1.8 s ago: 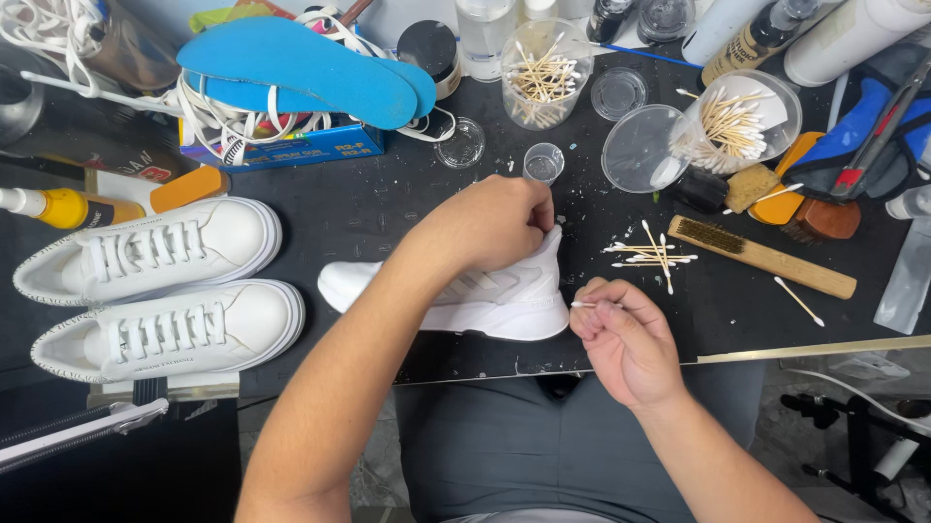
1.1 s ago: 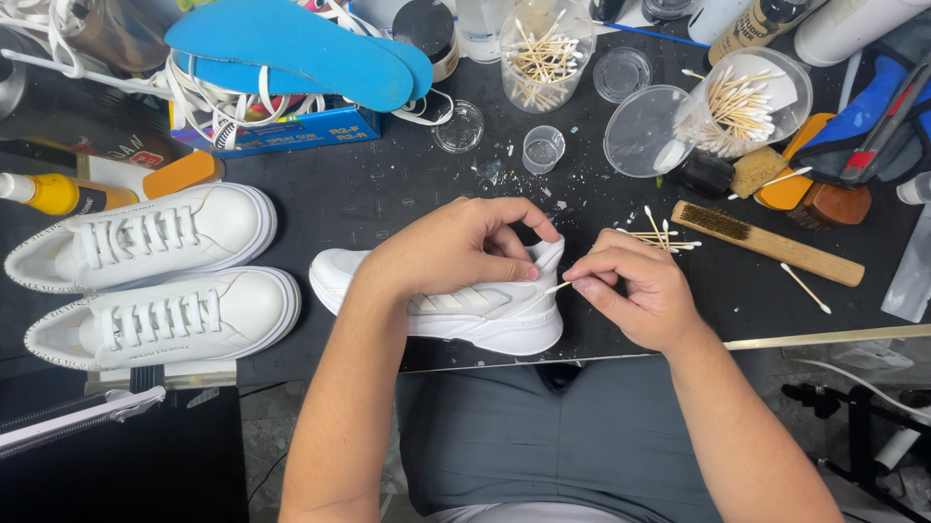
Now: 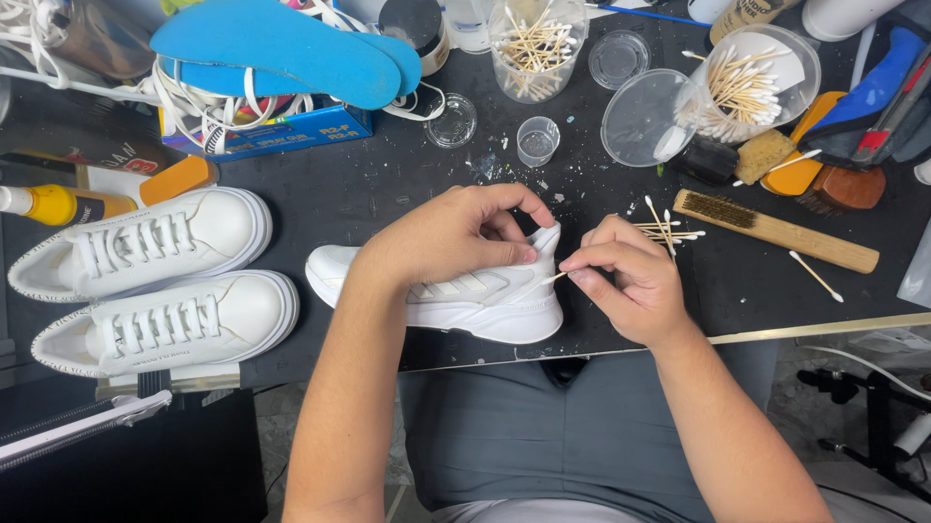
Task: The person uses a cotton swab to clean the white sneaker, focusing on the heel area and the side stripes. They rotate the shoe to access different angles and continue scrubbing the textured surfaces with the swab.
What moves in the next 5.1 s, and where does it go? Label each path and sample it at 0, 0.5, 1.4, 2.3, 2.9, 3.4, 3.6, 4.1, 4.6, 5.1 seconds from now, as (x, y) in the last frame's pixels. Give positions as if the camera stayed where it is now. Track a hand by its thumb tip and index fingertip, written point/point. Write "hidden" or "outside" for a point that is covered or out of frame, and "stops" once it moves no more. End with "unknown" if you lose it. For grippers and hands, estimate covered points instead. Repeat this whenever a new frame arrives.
wooden cotton swab: (569, 272) (568, 267) (552, 281) (548, 284) (551, 277) (549, 276) (533, 285) (553, 145) (541, 131) (562, 274)
left hand: (532, 259)/(548, 227) (531, 260)/(547, 228) (533, 260)/(549, 229) (531, 257)/(546, 226) (534, 256)/(550, 224) (535, 258)/(546, 227) (534, 257)/(548, 225) (533, 258)/(517, 248) (530, 256)/(509, 246) (533, 255)/(517, 245)
right hand: (573, 273)/(568, 264) (574, 267)/(566, 260) (558, 282)/(553, 273) (551, 284)/(546, 275) (555, 280)/(552, 271) (556, 277)/(554, 267) (542, 290)/(536, 278) (558, 145)/(564, 142) (545, 132)/(552, 126) (560, 281)/(560, 270)

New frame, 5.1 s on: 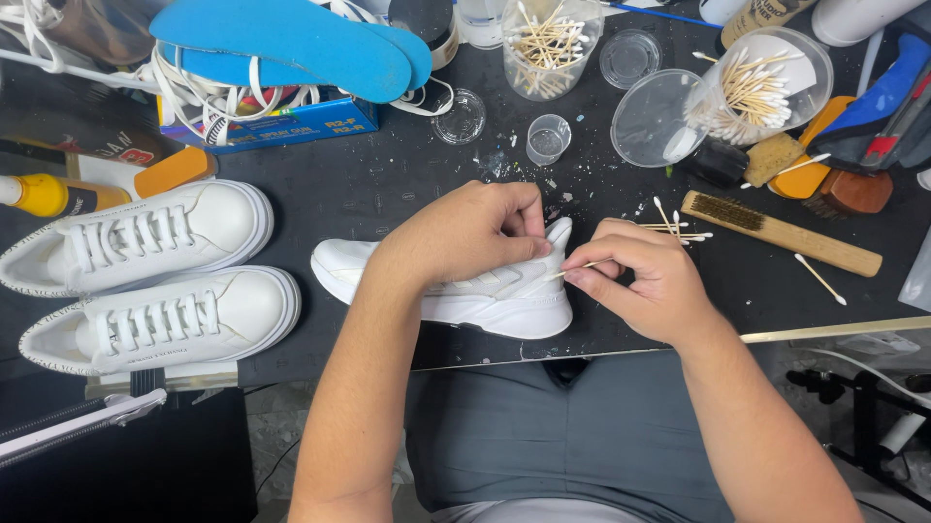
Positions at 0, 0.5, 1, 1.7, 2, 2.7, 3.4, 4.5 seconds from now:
wooden cotton swab: (575, 270) (565, 266) (561, 268) (562, 267) (563, 270) (558, 273) (564, 269) (558, 119)
right hand: (573, 277)/(573, 266) (569, 274)/(569, 260) (566, 271)/(567, 258) (564, 275)/(567, 259) (562, 276)/(565, 262) (554, 279)/(555, 265) (566, 274)/(571, 262) (559, 131)/(567, 121)

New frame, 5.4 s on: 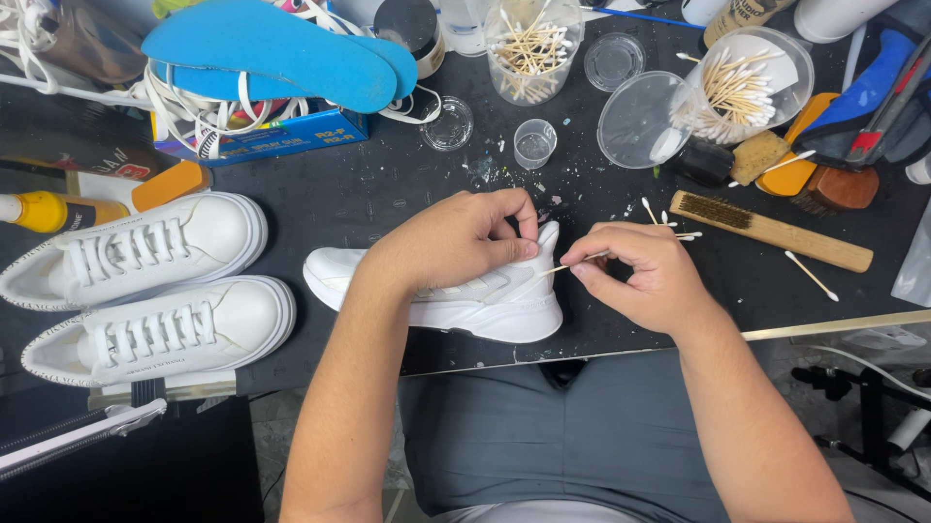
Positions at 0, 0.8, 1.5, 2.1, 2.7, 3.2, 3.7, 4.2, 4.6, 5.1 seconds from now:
wooden cotton swab: (569, 266) (544, 277) (558, 266) (553, 268) (538, 281) (539, 277) (532, 287) (527, 284) (618, 260) (602, 282)
left hand: (538, 251)/(524, 241) (537, 248)/(525, 239) (538, 249)/(529, 236) (537, 248)/(530, 237) (536, 248)/(522, 241) (537, 247)/(521, 240) (540, 246)/(523, 240) (539, 244)/(523, 237) (514, 253)/(504, 235) (447, 280)/(426, 268)
right hand: (575, 266)/(572, 259) (554, 277)/(552, 265) (563, 267)/(561, 255) (560, 269)/(560, 258) (545, 292)/(540, 273) (546, 292)/(538, 273) (537, 298)/(531, 282) (535, 291)/(536, 277) (635, 252)/(614, 261) (602, 283)/(595, 278)

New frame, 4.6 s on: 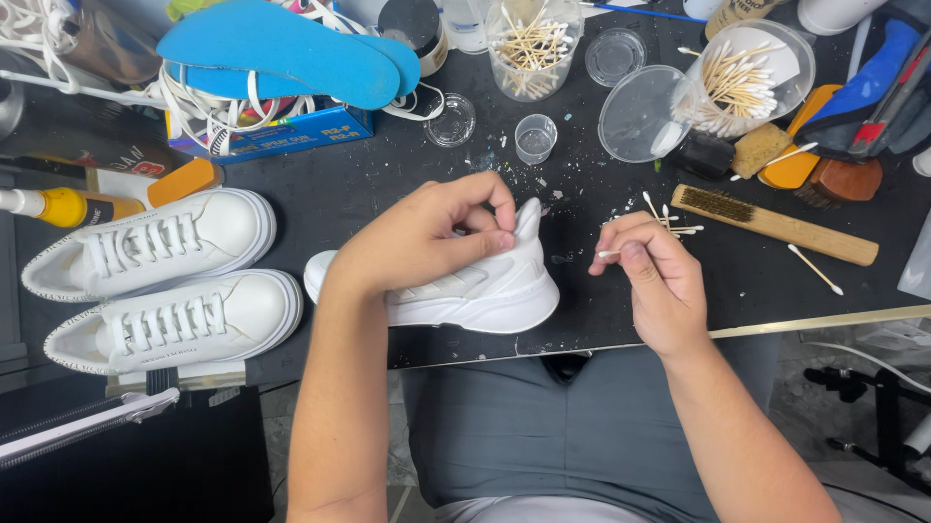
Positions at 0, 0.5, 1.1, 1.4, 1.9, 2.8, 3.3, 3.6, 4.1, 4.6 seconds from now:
white mesh sneaker with side stripes: (444, 288) (432, 296) (431, 324) (439, 329) (450, 330) (458, 271) (448, 292) (444, 293) (451, 270) (436, 254)
wooden cotton swab: (614, 254) (598, 275) (571, 293) (545, 307) (547, 311) (610, 265) (566, 301) (563, 291) (588, 264) (580, 247)
left hand: (510, 245)/(501, 228) (444, 270)/(424, 258) (437, 305)/(416, 289) (453, 308)/(436, 294) (477, 309)/(461, 290) (542, 237)/(516, 217) (463, 314)/(432, 257) (463, 313)/(433, 256) (540, 235)/(509, 209) (313, 328)/(271, 288)
right hand: (630, 246)/(610, 255) (597, 276)/(590, 271) (567, 299)/(561, 293) (548, 311)/(544, 300) (555, 313)/(551, 304) (613, 271)/(607, 262) (568, 305)/(569, 292) (567, 294)/(563, 285) (529, 301)/(553, 242) (523, 287)/(566, 257)

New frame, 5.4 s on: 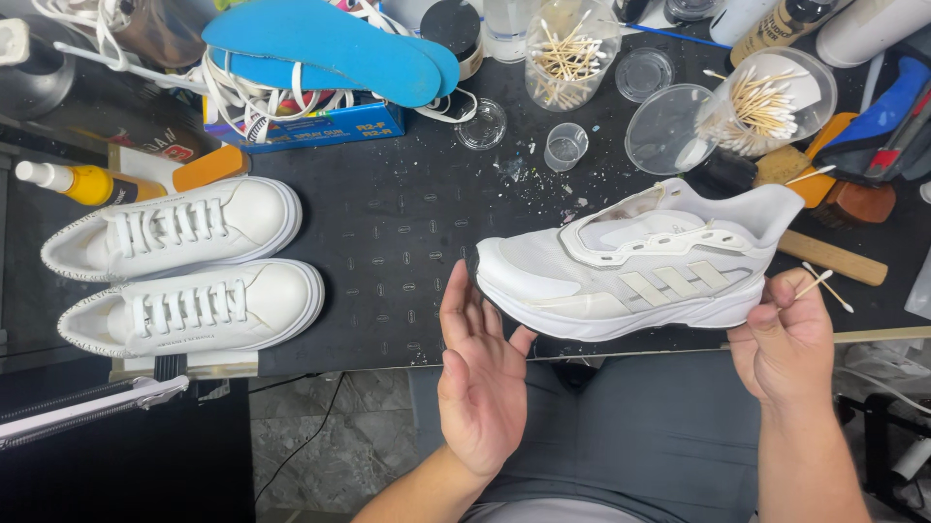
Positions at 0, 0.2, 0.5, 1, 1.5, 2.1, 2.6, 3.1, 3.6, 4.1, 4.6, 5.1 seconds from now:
white mesh sneaker with side stripes: (640, 270) (656, 271) (645, 268) (633, 272) (567, 312) (559, 344) (560, 345) (563, 345) stops
wooden cotton swab: (810, 286) (826, 290) (813, 288) (787, 287) (795, 293) (588, 313) (586, 314) (591, 317) (591, 304) (592, 299) (592, 313) (590, 320)
left hand: (443, 351)/(458, 258) (466, 347)/(471, 257) (548, 345)/(472, 255) (602, 353)/(471, 260) (545, 323)/(473, 198) (552, 356)/(523, 236) (553, 355)/(527, 234) (558, 356)/(531, 234) stops
right hand: (770, 307)/(778, 310) (786, 310)/(792, 315) (775, 306)/(783, 318) (760, 305)/(766, 315) (799, 302)/(790, 323) (597, 316)/(597, 295) (595, 318)/(595, 300) (600, 317)/(602, 301) (602, 306)/(607, 291) (602, 304)/(603, 287) (598, 313)/(602, 298) (597, 319)/(601, 307)

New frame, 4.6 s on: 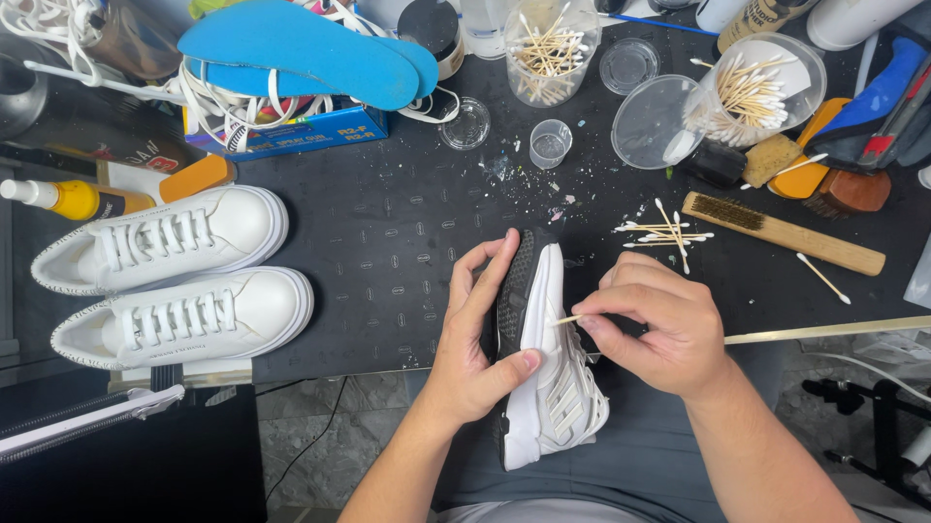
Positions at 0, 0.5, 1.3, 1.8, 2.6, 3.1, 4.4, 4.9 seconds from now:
white mesh sneaker with side stripes: (548, 353) (550, 354) (547, 355) (548, 355) (536, 347) (505, 323) (437, 310) (459, 285)
wooden cotton swab: (575, 318) (573, 325) (568, 356) (568, 354) (600, 341) (626, 292) (586, 132) (654, 222)
left hand: (539, 363)/(513, 239) (541, 360)/(515, 237) (537, 325)/(493, 226) (537, 323)/(494, 226) (489, 300)/(472, 212) (414, 285)/(460, 242) (339, 282)/(378, 208) (357, 265)/(377, 198)
right hand: (581, 318)/(584, 303) (581, 324)/(584, 313) (572, 347)/(579, 341) (576, 349)/(580, 340) (607, 342)/(608, 323) (632, 300)/(624, 288) (599, 148)/(603, 135) (659, 226)/(662, 214)

